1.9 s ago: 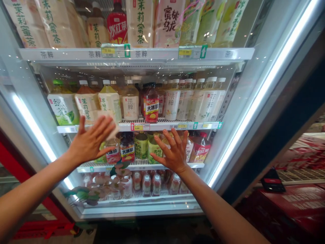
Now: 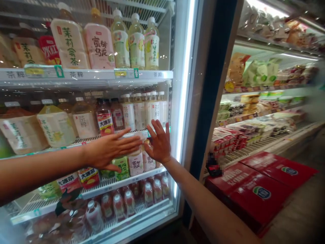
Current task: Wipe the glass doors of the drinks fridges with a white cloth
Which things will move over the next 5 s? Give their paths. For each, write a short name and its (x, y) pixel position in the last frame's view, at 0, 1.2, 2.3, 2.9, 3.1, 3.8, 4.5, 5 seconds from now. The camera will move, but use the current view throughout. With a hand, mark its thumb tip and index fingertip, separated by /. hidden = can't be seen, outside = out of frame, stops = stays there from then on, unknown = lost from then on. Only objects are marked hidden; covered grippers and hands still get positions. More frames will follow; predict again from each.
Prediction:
white cloth: (132, 142) (35, 122) (50, 158) outside (62, 142) (33, 128) outside outside
left hand: (126, 163)/(142, 143) (62, 160)/(50, 124) (49, 181)/(57, 152) (44, 126)/(9, 84) (77, 161)/(71, 132) (10, 166)/(11, 142) unknown
right hand: (145, 142)/(148, 126) (144, 142)/(146, 128) (77, 154)/(63, 139) (76, 155)/(63, 140) (78, 155)/(57, 140) (55, 167)/(45, 134) unknown

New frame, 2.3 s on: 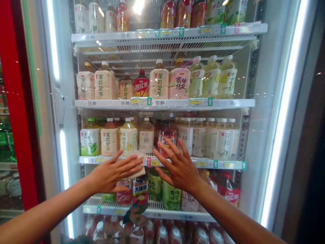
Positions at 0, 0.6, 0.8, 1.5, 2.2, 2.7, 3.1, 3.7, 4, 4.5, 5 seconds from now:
white cloth: (136, 165) (133, 104) (148, 154) (141, 139) (164, 46) outside outside outside outside outside outside
left hand: (132, 184)/(144, 161) (144, 139)/(142, 109) (156, 174)/(159, 146) (126, 165)/(137, 149) unknown
right hand: (157, 167)/(153, 152) (157, 168)/(153, 152) (160, 169)/(158, 153) (143, 175)/(143, 145) unknown

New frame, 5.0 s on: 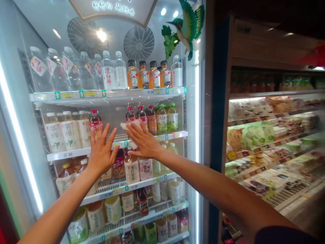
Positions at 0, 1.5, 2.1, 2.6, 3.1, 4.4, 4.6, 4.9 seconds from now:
white cloth: (132, 133) (173, 126) (150, 143) (124, 144) (116, 130) (125, 140) (130, 138) (130, 155)
left hand: (118, 145)/(116, 129) (140, 144)/(143, 130) (140, 144)/(142, 130) (107, 148)/(105, 133) stops
right hand: (129, 145)/(127, 121) (158, 144)/(167, 124) (144, 156)/(145, 134) (124, 162)/(115, 139) (118, 152)/(108, 130) (127, 166)/(117, 145) (132, 160)/(124, 141) (135, 169)/(128, 148)

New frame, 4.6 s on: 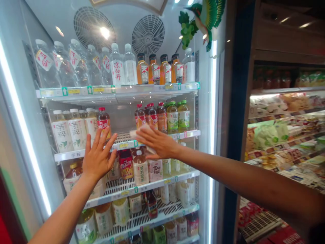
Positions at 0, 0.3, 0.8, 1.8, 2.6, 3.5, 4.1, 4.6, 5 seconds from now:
white cloth: (142, 136) (142, 155) (158, 137) (161, 137) (123, 112) (91, 104) (160, 64) (162, 108) (173, 133)
left hand: (116, 148)/(116, 133) (116, 148)/(117, 133) (116, 149)/(117, 133) (116, 149)/(117, 134) (95, 147)/(95, 131) (79, 145)/(71, 127) (136, 100)/(138, 78) (142, 117)/(146, 97) (145, 147)/(150, 130)
right hand: (144, 160)/(136, 139) (148, 170)/(141, 147) (140, 160)/(146, 136) (146, 159)/(155, 134) (116, 147)/(111, 118) (99, 129)/(87, 97) (144, 93)/(149, 61) (152, 119)/(157, 91) (156, 143)/(170, 120)

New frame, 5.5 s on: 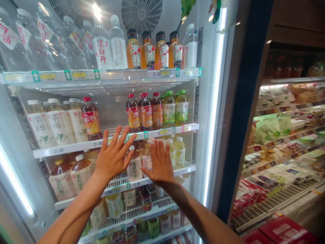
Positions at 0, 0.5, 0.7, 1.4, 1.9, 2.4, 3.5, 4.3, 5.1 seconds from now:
white cloth: (157, 150) (151, 147) (150, 143) (121, 146) (118, 140) (115, 142) (115, 141) (117, 141) (96, 101)
left hand: (132, 150)/(136, 133) (131, 150)/(136, 133) (129, 153)/(134, 137) (104, 176)/(99, 163) (90, 180)/(84, 164) (91, 183)/(86, 164) (93, 184)/(89, 164) (93, 183)/(89, 164) (54, 152)/(38, 129)
right hand: (138, 159)/(150, 137) (133, 161)/(145, 141) (130, 163)/(142, 142) (108, 172)/(116, 148) (104, 159)/(113, 142) (106, 153)/(112, 137) (107, 154)/(112, 137) (107, 158)/(112, 143) (98, 132)/(92, 103)

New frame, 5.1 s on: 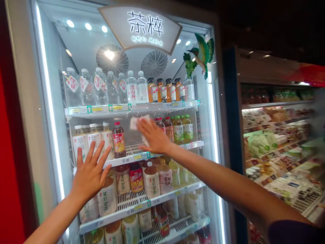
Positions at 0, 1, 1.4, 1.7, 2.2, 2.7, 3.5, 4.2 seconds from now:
white cloth: (141, 127) (205, 108) (194, 97) (160, 90) (146, 90) (144, 112) (121, 145) (155, 163)
left hand: (112, 166)/(111, 147) (166, 131)/(174, 116) (148, 128)/(153, 112) (129, 128)/(134, 111) (102, 138)/(103, 120) (104, 145)/(104, 127) (109, 153)/(110, 135) (138, 195)/(137, 177)
right hand: (140, 149)/(139, 128) (190, 120)/(203, 100) (179, 115)/(186, 95) (146, 113)/(147, 89) (134, 118)/(138, 92) (132, 125)/(135, 99) (123, 170)/(116, 141) (143, 183)/(152, 163)

